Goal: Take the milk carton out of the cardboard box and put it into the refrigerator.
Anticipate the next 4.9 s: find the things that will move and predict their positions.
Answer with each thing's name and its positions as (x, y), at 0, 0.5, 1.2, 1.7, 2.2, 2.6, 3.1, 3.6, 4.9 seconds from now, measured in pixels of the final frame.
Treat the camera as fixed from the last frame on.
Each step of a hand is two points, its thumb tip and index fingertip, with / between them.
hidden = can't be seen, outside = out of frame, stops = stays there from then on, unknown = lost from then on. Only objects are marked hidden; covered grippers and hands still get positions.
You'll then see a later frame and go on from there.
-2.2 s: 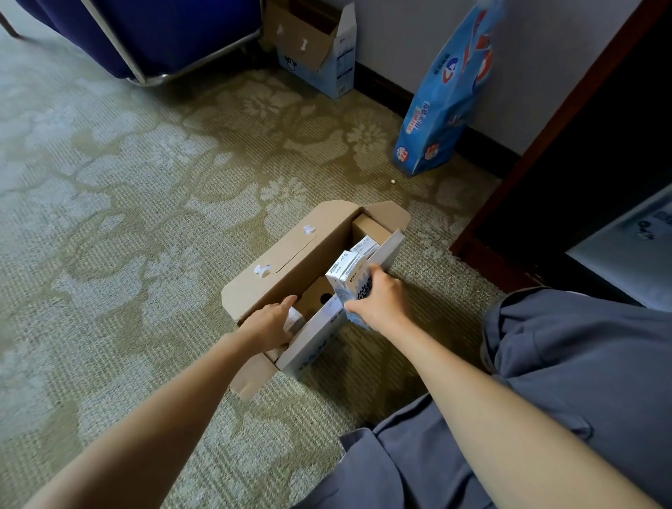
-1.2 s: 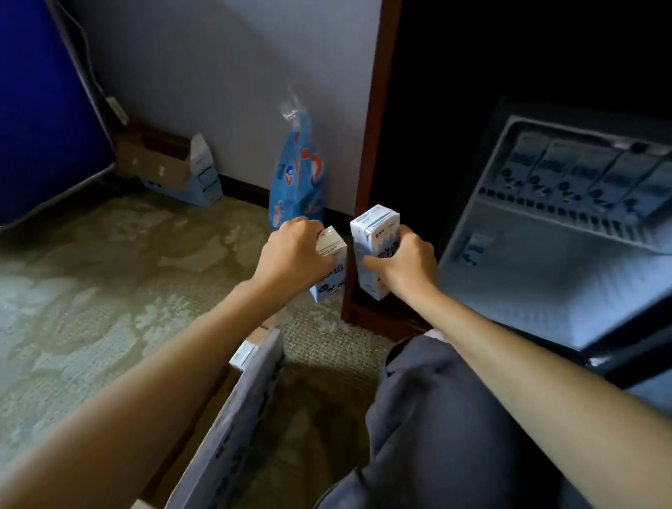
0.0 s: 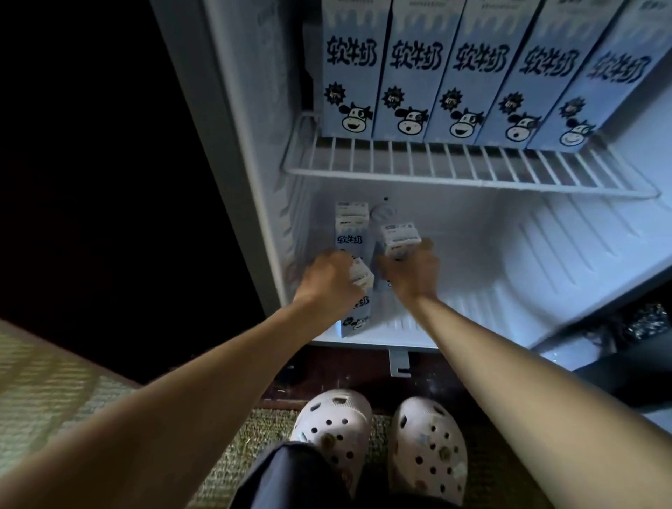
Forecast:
small blue-white milk carton: (399, 250) (388, 233) stops
small blue-white milk carton: (356, 299) (357, 275) (390, 269) (419, 245) (414, 238) stops
left hand: (352, 286)/(356, 274) (358, 266)/(356, 254) (390, 261)/(392, 243) (351, 273)/(315, 253) (377, 261)/(348, 229) (374, 266)/(341, 235) (339, 245)/(348, 245) unknown
right hand: (377, 251)/(406, 246) (370, 249)/(386, 227) (381, 298)/(378, 263) (413, 265)/(419, 240) (404, 260)/(408, 235) (398, 264)/(410, 249) (424, 267)/(404, 278) unknown

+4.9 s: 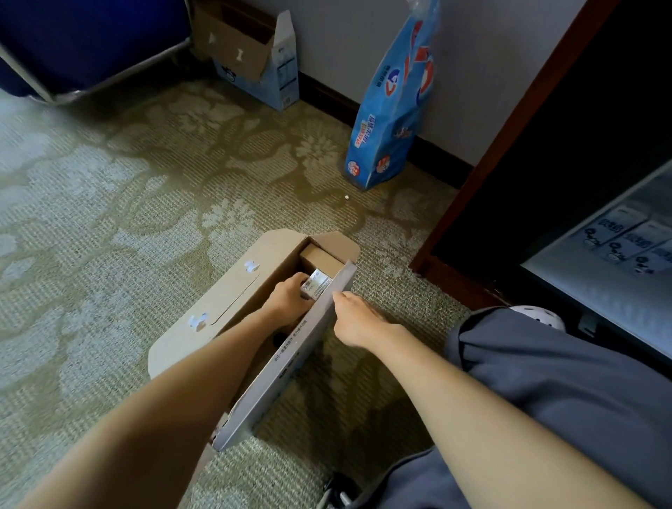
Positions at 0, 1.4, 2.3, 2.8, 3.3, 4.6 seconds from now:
small blue-white milk carton: (315, 284) (318, 245) outside (669, 294) outside outside
left hand: (316, 300)/(312, 282) (322, 226)/(303, 216) outside (637, 247)/(635, 261) (599, 242)/(587, 225) (624, 251)/(613, 243)
right hand: (341, 318)/(337, 299) (344, 279)/(354, 261) outside (666, 290)/outside outside outside

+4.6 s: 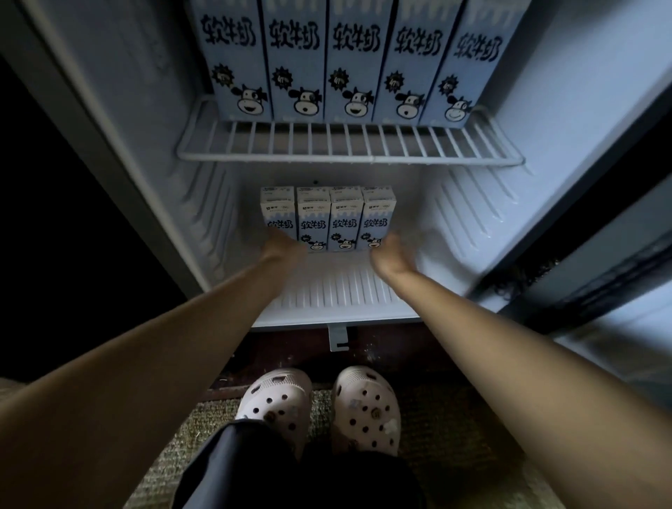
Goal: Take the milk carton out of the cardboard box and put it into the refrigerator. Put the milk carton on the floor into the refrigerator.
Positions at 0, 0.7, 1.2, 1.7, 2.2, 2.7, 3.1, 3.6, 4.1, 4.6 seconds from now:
right hand: (378, 250)/(383, 238) outside outside outside outside outside outside outside unknown

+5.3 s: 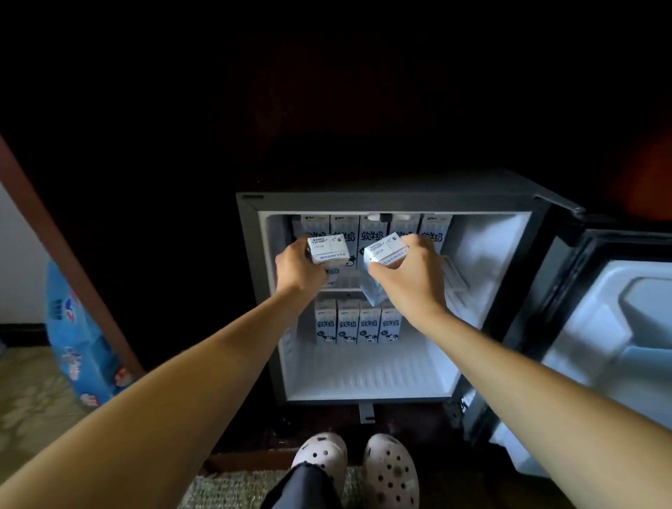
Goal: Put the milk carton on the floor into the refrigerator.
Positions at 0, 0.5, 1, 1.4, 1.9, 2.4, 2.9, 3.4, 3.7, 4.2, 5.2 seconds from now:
tall blue-white milk carton: (329, 258) (319, 254) (320, 251) (315, 250) stops
tall blue-white milk carton: (381, 268) (366, 256) (371, 255) (365, 253) (346, 252) stops
left hand: (322, 271)/(322, 248) (309, 251)/(308, 221) (343, 265)/(311, 250) (335, 264)/(316, 249) (332, 287)/(322, 260) (330, 286)/(320, 258) (333, 287)/(315, 266) (445, 323)/(413, 299) outside unknown
right hand: (377, 263)/(394, 248) (359, 250)/(377, 236) (359, 258)/(377, 251) (352, 254)/(375, 255) (341, 277)/(353, 269) (341, 276)/(351, 269) (350, 294)/(353, 281) (472, 342)/(461, 326) outside outside unknown

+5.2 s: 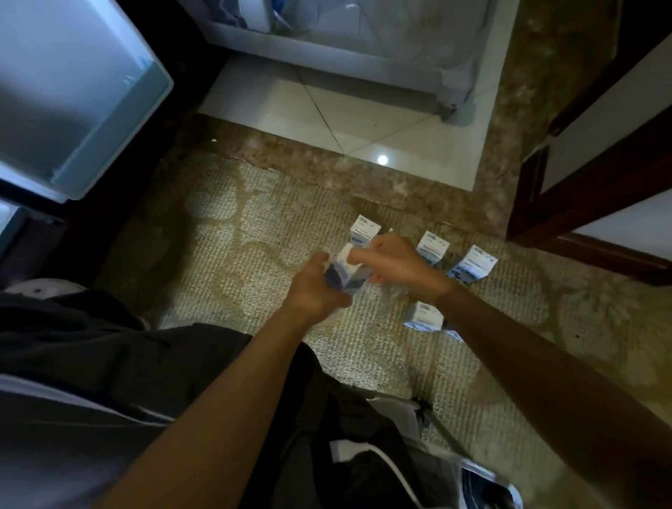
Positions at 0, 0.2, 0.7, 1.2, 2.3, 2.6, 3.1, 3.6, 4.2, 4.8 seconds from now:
tall blue-white milk carton: (348, 270) (341, 275) (337, 290) (328, 288) outside outside outside outside outside outside
tall blue-white milk carton: (424, 317) (424, 317) (414, 315) (394, 311) outside outside outside outside outside outside
left hand: (351, 296)/(333, 256) (357, 286)/(348, 268) (357, 291)/(350, 282) (342, 288)/(332, 266) outside outside outside outside outside outside
right hand: (349, 258)/(364, 270) (337, 236)/(343, 252) (403, 329)/(410, 300) (392, 304)/(395, 285) outside outside outside outside outside outside

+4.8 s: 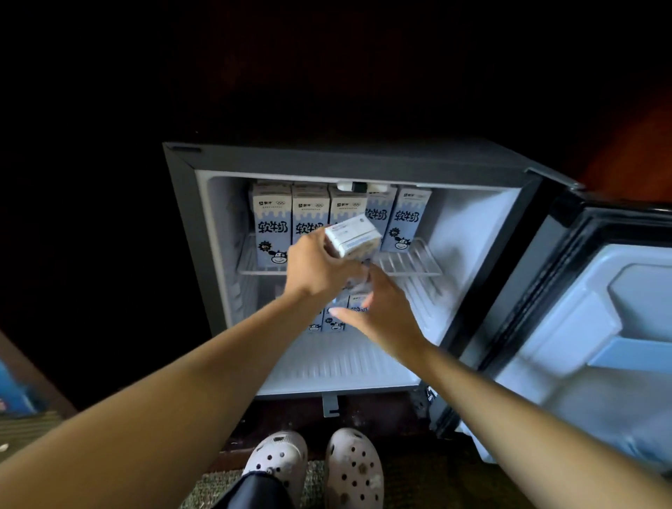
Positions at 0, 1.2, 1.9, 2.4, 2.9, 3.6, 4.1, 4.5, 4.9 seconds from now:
tall blue-white milk carton: (352, 252) (378, 228) (378, 229) (378, 229) hidden hidden hidden hidden hidden
left hand: (361, 272)/(349, 244) (322, 254)/(338, 254) (398, 287)/(397, 292) outside unknown
right hand: (331, 305)/(347, 269) (378, 265)/(377, 263) (471, 312)/(453, 300) outside outside outside outside outside outside

